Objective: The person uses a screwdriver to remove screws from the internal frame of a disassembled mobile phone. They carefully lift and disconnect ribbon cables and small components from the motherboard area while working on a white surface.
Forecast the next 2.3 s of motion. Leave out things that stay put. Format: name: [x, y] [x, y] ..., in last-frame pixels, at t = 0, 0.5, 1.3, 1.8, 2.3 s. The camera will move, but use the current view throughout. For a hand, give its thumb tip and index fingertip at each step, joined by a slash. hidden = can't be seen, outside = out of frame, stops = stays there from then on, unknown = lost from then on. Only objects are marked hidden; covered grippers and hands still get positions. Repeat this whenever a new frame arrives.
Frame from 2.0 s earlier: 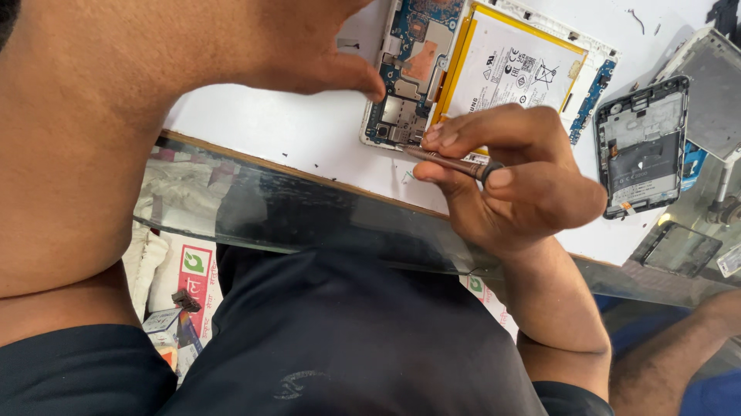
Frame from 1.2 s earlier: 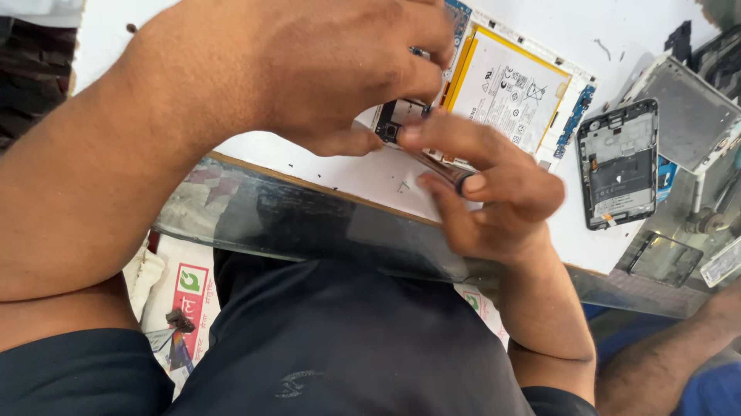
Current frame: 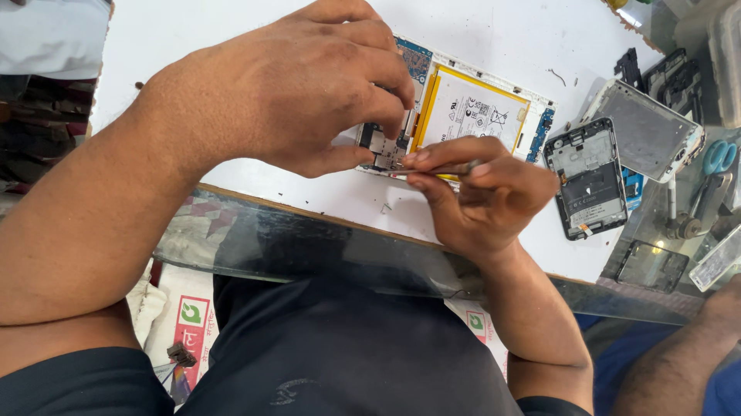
precision screwdriver with black cap: [438, 170] [446, 173] [456, 175] [437, 166] [430, 121]
left hand: [354, 158]/[381, 131] [375, 159]/[383, 137] [374, 148]/[373, 132] unknown
right hand: [413, 178]/[480, 170] [429, 178]/[503, 173] [437, 173]/[516, 179] [424, 172]/[484, 171] [423, 125]/[483, 109]

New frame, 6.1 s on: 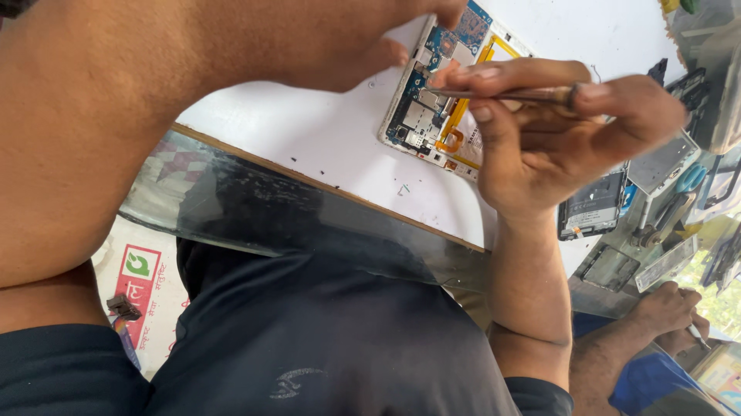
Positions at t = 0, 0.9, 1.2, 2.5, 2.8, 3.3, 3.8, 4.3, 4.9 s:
precision screwdriver with black cap: [504, 95] [500, 96] [494, 95] [589, 67] [587, 65] [571, 74] [609, 1] [554, 50] [540, 74]
right hand: [487, 97]/[581, 94] [486, 97]/[579, 95] [482, 97]/[569, 93] [559, 65]/[671, 73] [556, 62]/[670, 66] [551, 71]/[653, 82] [585, 1]/[694, 6] [525, 57]/[643, 35] [515, 87]/[628, 64]

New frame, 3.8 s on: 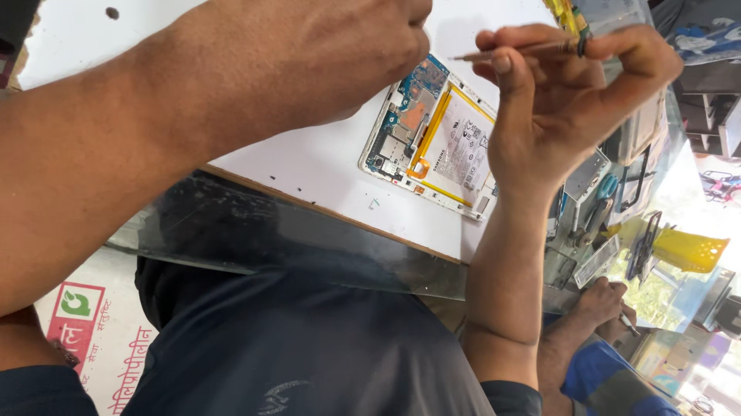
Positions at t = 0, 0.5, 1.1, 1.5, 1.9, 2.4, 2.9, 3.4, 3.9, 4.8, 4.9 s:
precision screwdriver with black cap: [521, 51] [483, 88] [474, 109] [471, 103] [455, 146] [456, 148] [455, 152] [447, 164] [469, 143] [453, 150] [452, 151]
left hand: [370, 43]/[369, 48] [372, 39]/[369, 55] [384, 53]/[383, 71] [387, 64]/[396, 76] [380, 61]/[381, 76] [378, 58]/[378, 75] [380, 58]/[368, 74] [384, 62]/[364, 69] [452, 181]/[441, 177] [450, 168]/[449, 170] [450, 158]/[448, 161]
right hand: [503, 50]/[582, 59] [461, 94]/[549, 79] [454, 119]/[540, 102] [442, 121]/[534, 92] [430, 160]/[503, 123] [429, 166]/[489, 127] [430, 170]/[494, 133] [433, 180]/[488, 156] [457, 156]/[513, 149] [433, 163]/[498, 152] [435, 160]/[502, 152]

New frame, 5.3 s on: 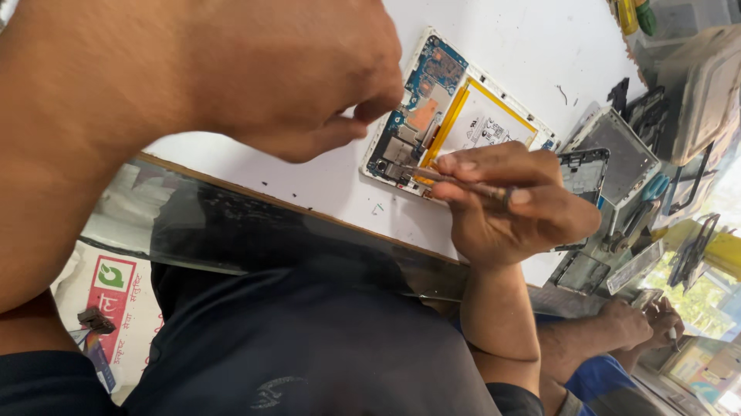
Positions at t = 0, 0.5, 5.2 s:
precision screwdriver with black cap: [459, 183] [451, 194] [488, 143]
left hand: [338, 107]/[326, 106] [388, 127]/[381, 110] unknown
right hand: [443, 188]/[517, 193] [434, 204]/[504, 204] [476, 149]/[525, 149]

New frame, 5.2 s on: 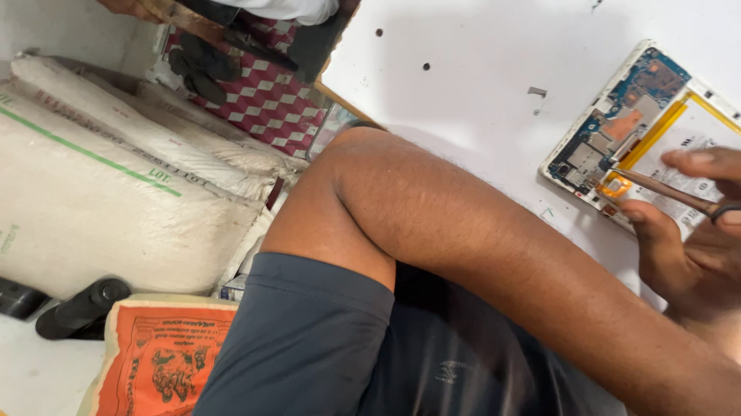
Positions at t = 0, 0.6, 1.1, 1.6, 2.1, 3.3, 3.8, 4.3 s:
precision screwdriver with black cap: [666, 191] [689, 216] [675, 211] [726, 212] outside [698, 203] [671, 204] [655, 192]
opened white tablet with yellow-edged battery: [674, 150] [674, 150] [674, 150] [674, 150] [674, 150] [655, 167] [651, 165] [647, 163]
right hand: [646, 197]/[718, 197] [655, 218]/[739, 230] [637, 211]/[723, 231] [693, 207]/outside [730, 225]/outside [663, 213]/outside [640, 205]/outside [622, 194]/[728, 201]

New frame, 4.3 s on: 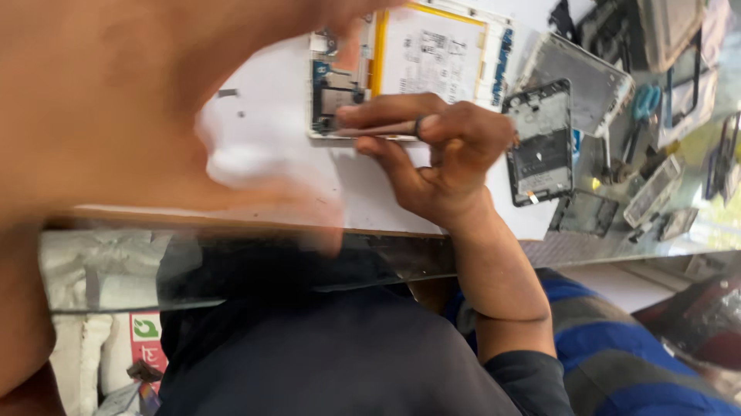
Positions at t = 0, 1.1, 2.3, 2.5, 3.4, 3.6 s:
precision screwdriver with black cap: [380, 129] [420, 145] [404, 184] [400, 187] [384, 195] [387, 194]
right hand: [365, 138]/[431, 120] [404, 146]/[468, 135] [388, 178]/[374, 165] [383, 179]/[367, 167] [375, 190]/[344, 168] [383, 198]/[352, 170]

